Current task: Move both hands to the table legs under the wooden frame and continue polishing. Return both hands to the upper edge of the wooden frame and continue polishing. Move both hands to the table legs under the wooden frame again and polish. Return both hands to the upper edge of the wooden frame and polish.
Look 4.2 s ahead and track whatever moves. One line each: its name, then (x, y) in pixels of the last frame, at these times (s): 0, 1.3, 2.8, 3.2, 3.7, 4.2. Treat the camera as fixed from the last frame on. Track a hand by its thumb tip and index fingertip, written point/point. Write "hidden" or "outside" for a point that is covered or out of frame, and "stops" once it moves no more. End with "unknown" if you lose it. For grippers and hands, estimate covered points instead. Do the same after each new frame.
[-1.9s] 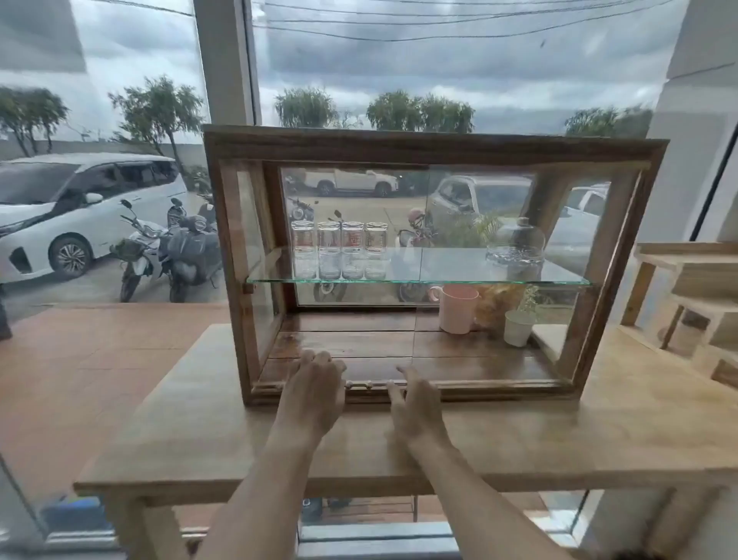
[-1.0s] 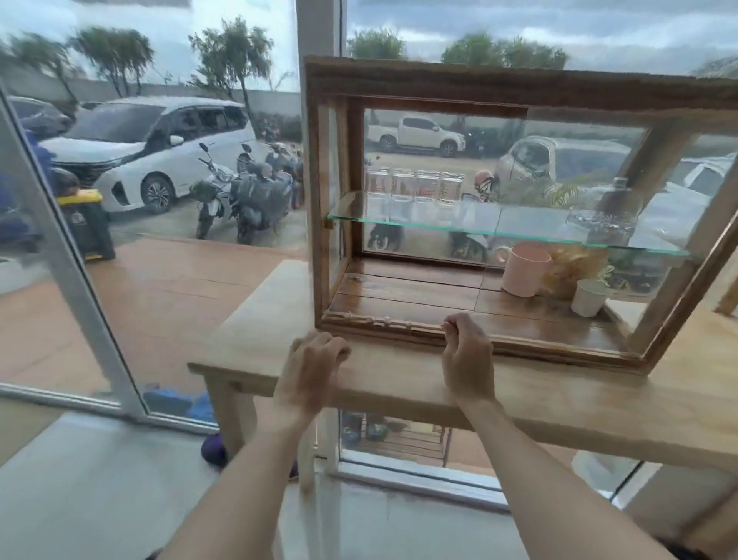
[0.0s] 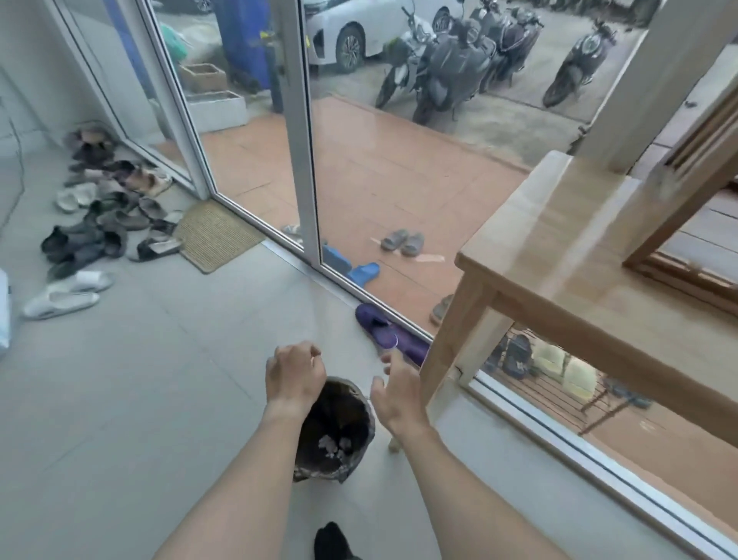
left hand: (312, 358)/(317, 357) outside (527, 276)/(526, 270) (383, 309)/(383, 308) (301, 350)/(304, 349) (396, 273)/(399, 277)
right hand: (380, 377)/(379, 360) outside (694, 316)/(669, 309) (450, 310)/(445, 319) (372, 355)/(370, 349) (495, 280)/(479, 285)

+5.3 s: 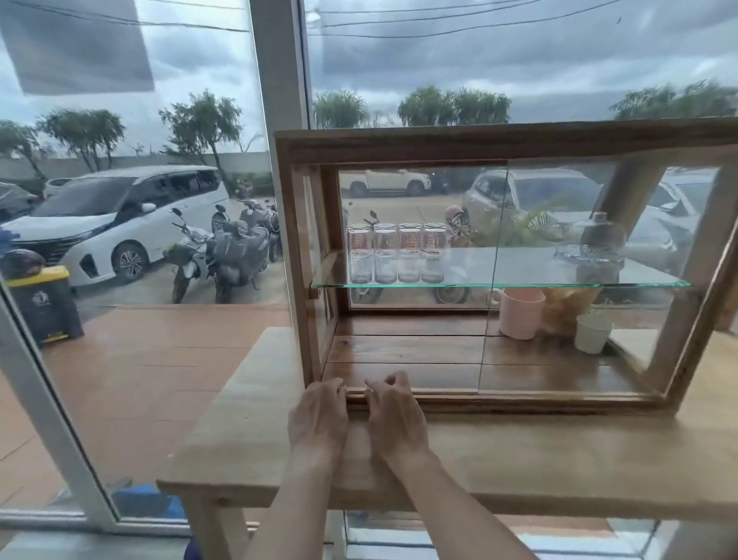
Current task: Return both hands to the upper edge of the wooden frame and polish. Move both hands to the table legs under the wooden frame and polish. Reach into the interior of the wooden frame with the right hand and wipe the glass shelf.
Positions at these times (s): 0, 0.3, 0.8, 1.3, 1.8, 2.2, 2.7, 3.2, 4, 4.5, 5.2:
sliding glass door panel: (595, 281) (595, 281) (595, 281) (595, 281) (595, 281) (595, 281) (595, 281) (595, 281) (589, 286) (568, 285) (500, 285)
left hand: (340, 382)/(345, 383) (341, 386)/(343, 392) (246, 468)/(248, 471) outside outside outside (284, 421)/(276, 432) (432, 420)/(426, 423) (437, 444)/(417, 408) stops
right hand: (374, 387)/(364, 384) (375, 386)/(370, 390) (364, 408)/(352, 405) outside outside outside (446, 409)/(439, 415) (673, 376)/(663, 356) (626, 298)/(692, 261) (627, 264)/(676, 261) (539, 259)/(597, 263)

